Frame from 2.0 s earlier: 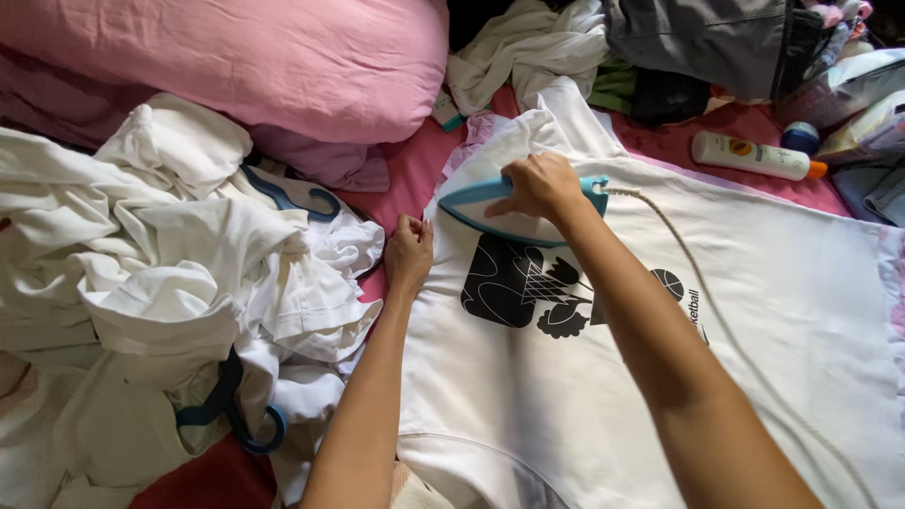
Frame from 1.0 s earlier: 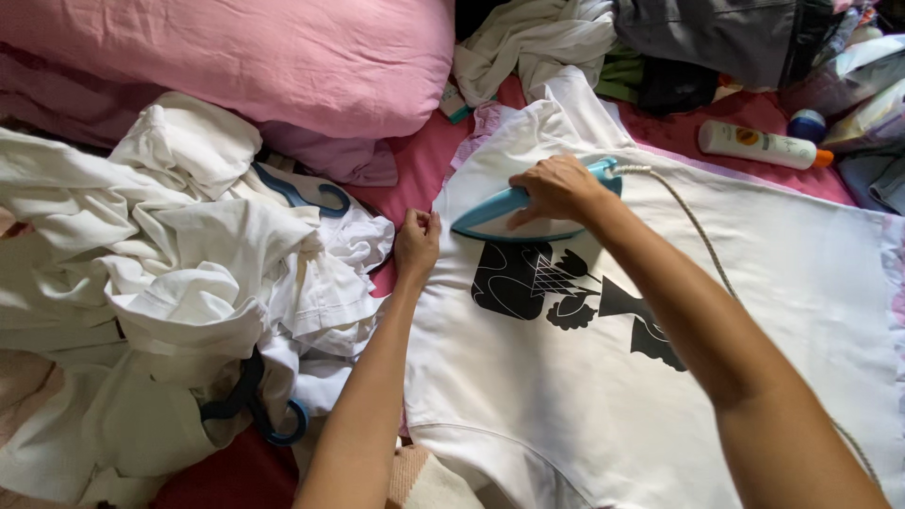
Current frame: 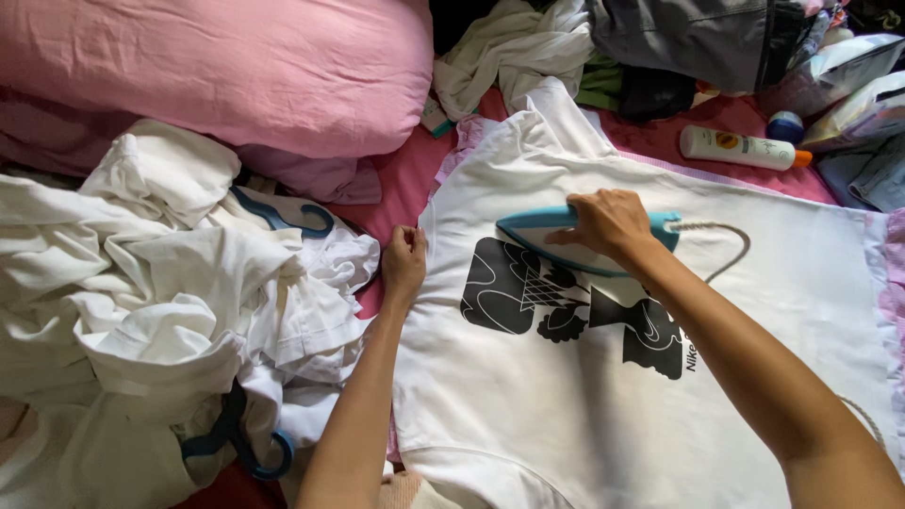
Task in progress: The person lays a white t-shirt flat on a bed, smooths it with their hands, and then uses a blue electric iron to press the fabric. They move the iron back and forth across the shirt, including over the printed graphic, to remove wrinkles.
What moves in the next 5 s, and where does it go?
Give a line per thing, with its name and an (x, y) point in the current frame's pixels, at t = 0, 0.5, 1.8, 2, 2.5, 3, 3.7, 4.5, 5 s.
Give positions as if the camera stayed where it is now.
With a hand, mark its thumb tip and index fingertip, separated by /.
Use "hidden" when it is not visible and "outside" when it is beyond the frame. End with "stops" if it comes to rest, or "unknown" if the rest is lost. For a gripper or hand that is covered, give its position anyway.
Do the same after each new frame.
blue electric iron: (590, 239) (523, 200) (552, 191) (541, 189) (545, 188) (542, 176) (541, 194) (534, 196) (569, 220)
right hand: (543, 248)/(578, 224) (481, 198)/(518, 181) (502, 175)/(541, 164) (503, 180)/(544, 165) (507, 179)/(544, 163) (501, 155)/(535, 146) (497, 181)/(535, 173) (498, 192)/(531, 175) (528, 205)/(563, 188)

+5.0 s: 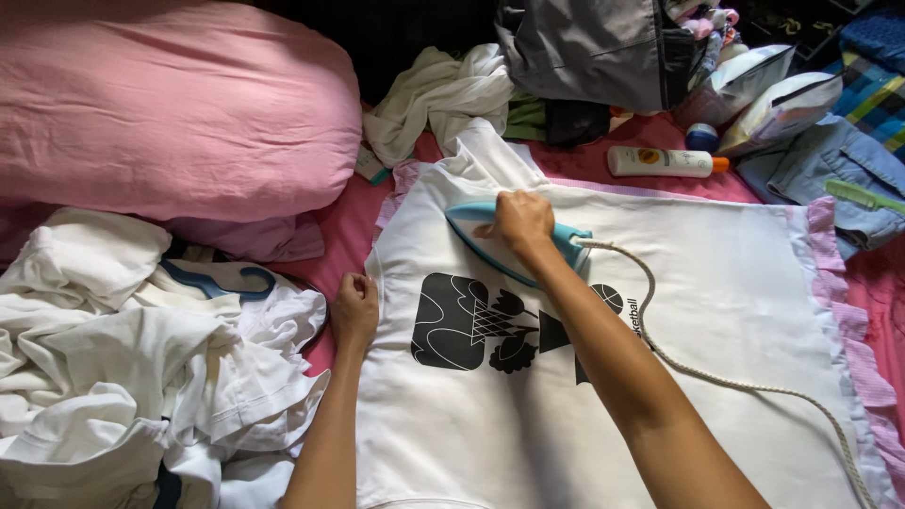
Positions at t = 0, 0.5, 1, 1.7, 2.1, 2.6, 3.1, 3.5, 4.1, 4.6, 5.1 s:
blue electric iron: (518, 243) (568, 237) (580, 258) (573, 245) (578, 249) (593, 252) (607, 256) (606, 262) (615, 267) (608, 257) (594, 246)
left hand: (370, 275)/(365, 282) (369, 277)/(363, 283) (367, 274)/(363, 281) (367, 275)/(363, 285) (369, 273)/(364, 282) (371, 274)/(365, 281) (373, 277)/(366, 284) (374, 266)/(359, 264) (477, 280)/(455, 240) stops
right hand: (476, 235)/(507, 214) (531, 223)/(562, 222) (544, 234)/(575, 230) (544, 217)/(568, 216) (549, 215)/(574, 216) (568, 214)/(593, 217) (581, 217)/(606, 219) (580, 228)/(605, 228) (585, 234)/(610, 233) (576, 224)/(601, 223) (565, 205)/(588, 207)

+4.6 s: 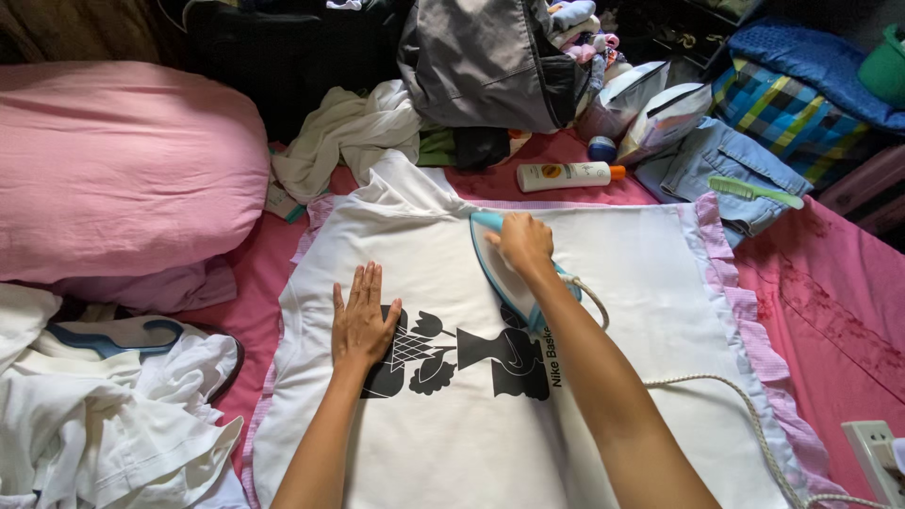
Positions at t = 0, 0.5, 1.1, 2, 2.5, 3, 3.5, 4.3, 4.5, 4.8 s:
blue electric iron: (519, 266) (507, 257) (505, 249) (547, 257) (558, 256) (574, 261) (588, 263) (603, 259) stops
right hand: (485, 238)/(509, 234) (475, 220)/(498, 220) (477, 217)/(498, 217) (517, 228)/(544, 228) (534, 224)/(558, 226) (548, 225)/(571, 225) (562, 227)/(586, 226) (581, 228)/(602, 225) stops

